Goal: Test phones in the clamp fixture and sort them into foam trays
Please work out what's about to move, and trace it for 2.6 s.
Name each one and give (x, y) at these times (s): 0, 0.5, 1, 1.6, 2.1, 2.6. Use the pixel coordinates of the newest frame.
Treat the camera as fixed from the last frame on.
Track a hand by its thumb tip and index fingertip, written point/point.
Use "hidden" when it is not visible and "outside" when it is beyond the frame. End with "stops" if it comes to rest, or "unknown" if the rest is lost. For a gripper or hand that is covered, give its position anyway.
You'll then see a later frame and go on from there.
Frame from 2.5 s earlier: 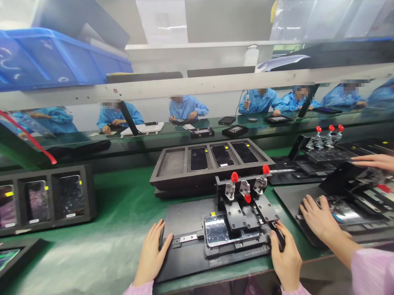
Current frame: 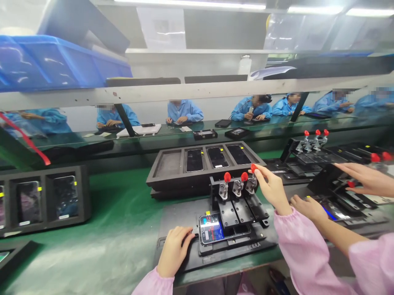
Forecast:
red-knobbed toggle clamp lever: (254, 168) (253, 169) (255, 169) (263, 195) (254, 194) (254, 194)
phone with lit screen on black sliding carriage: (220, 228) (233, 226) stops
left hand: (193, 235)/(194, 232) (202, 232)/(201, 224) (195, 233)/(193, 223) (192, 238)/(190, 227) (189, 240)/(188, 230) (221, 239)/(220, 218)
right hand: (256, 171)/(253, 165) (257, 171)/(254, 165) (257, 171)/(254, 166) (268, 196)/(269, 203) (258, 200)/(255, 201) (275, 214)/(269, 204)

